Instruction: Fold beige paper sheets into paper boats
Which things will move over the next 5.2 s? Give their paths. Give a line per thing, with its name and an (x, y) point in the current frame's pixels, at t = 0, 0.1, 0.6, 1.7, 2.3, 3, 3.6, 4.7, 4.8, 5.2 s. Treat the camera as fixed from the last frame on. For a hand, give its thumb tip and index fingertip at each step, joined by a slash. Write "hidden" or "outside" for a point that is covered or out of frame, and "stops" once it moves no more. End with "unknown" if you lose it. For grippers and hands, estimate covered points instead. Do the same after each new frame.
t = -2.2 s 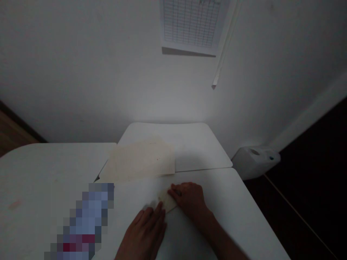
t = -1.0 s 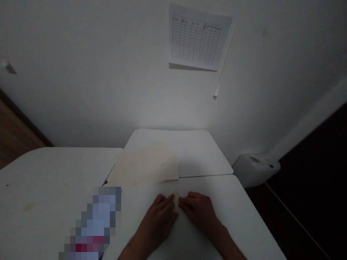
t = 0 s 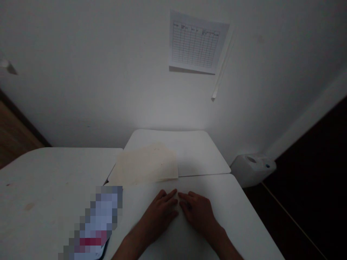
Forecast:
left hand: (173, 212)/(178, 208) (173, 213)/(179, 208) (173, 219)/(179, 204) (172, 212)/(177, 217) (172, 212)/(176, 213) (171, 223)/(176, 225) (167, 208)/(168, 204) (165, 209)/(172, 208) (164, 208)/(171, 207) (169, 215)/(171, 206)
right hand: (183, 202)/(178, 195) (182, 202)/(178, 195) (189, 208)/(186, 207) (183, 207)/(182, 210) (182, 211)/(177, 198) (180, 206)/(180, 196) (180, 203)/(182, 201) (181, 207)/(175, 206) stops

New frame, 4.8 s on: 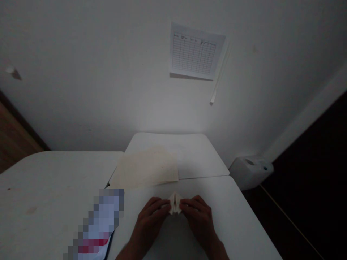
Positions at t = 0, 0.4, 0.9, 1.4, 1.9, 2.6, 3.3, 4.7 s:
left hand: (166, 210)/(173, 209) (171, 217)/(172, 208) (166, 211)/(170, 200) (167, 210)/(170, 200) (162, 211)/(166, 196) (163, 208)/(168, 197) (160, 209)/(168, 201) (164, 213)/(174, 212)
right hand: (183, 209)/(177, 207) (184, 210)/(177, 207) (183, 209)/(179, 206) (187, 208)/(184, 198) (193, 206)/(187, 199) (187, 205)/(182, 202) (186, 203)/(180, 199) (191, 209)/(181, 209)

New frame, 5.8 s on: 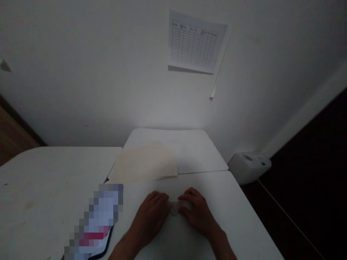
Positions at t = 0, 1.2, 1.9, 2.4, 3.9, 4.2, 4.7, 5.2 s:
left hand: (167, 209)/(171, 201) (170, 205)/(171, 209) (170, 206)/(169, 211) (171, 205)/(171, 211) (162, 200)/(164, 203) (167, 208)/(175, 207) (171, 208)/(175, 208) (174, 207)/(177, 206)
right hand: (182, 209)/(178, 200) (178, 206)/(178, 205) (178, 208)/(176, 203) (178, 202)/(178, 208) (179, 201)/(174, 200) (179, 203)/(174, 201) (182, 204)/(177, 200) (188, 203)/(184, 197)

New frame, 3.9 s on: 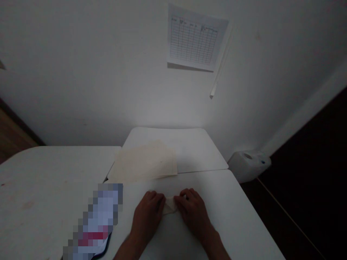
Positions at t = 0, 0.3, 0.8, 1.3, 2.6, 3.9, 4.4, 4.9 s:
folded beige paper boat: (170, 206) (174, 205) (175, 204) (180, 203) (183, 203) (173, 205) (170, 205) (167, 206)
left hand: (162, 199)/(164, 202) (168, 208)/(175, 206) (171, 208)/(175, 207) (174, 206)/(177, 205) (175, 210)/(183, 205) (163, 215)/(171, 204) (162, 220)/(167, 205) (154, 236)/(160, 218)
right hand: (179, 201)/(175, 200) (180, 202)/(174, 201) (183, 204)/(177, 199) (189, 202)/(184, 197) (191, 203)/(188, 205) (179, 201)/(174, 201) (179, 204)/(170, 198) (179, 205)/(170, 199)

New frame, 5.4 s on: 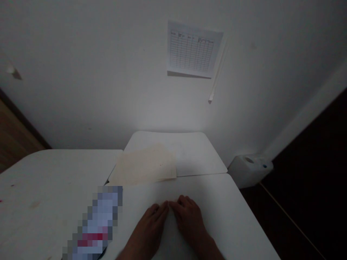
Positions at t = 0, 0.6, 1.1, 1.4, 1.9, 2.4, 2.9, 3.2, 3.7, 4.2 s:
folded beige paper boat: (170, 207) (175, 207) (175, 205) (176, 205) (177, 206) (174, 205) (173, 206) (176, 206) stops
left hand: (155, 225)/(170, 208) (160, 219)/(169, 208) (166, 209)/(170, 212) (166, 209)/(172, 206) (168, 210)/(172, 206) (161, 222)/(173, 208) (166, 237)/(167, 210) (165, 238)/(164, 210) (159, 240)/(161, 214) (162, 216)/(162, 200)
right hand: (175, 208)/(169, 204) (183, 221)/(172, 212) (184, 221)/(174, 217) (185, 220)/(176, 208) (189, 207)/(185, 197) (181, 226)/(173, 207) (183, 224)/(182, 202) (192, 221)/(191, 200) (197, 223)/(196, 202) (198, 217)/(195, 203)

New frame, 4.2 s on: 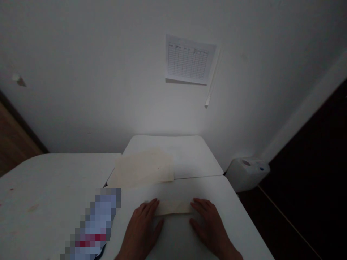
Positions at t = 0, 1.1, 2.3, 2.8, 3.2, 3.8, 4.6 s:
folded beige paper boat: (175, 208) (176, 209) (176, 214) (181, 192) (180, 189) (180, 187) (178, 186)
left hand: (158, 218)/(159, 202) (176, 195)/(175, 201) (176, 197)/(176, 202) (169, 191)/(171, 195) (167, 187)/(167, 187) (166, 185)/(166, 186) (163, 185)/(164, 190)
right hand: (194, 219)/(191, 205) (186, 189)/(185, 183) (185, 192)/(183, 188) (194, 187)/(193, 186) (197, 186)/(194, 184) stops

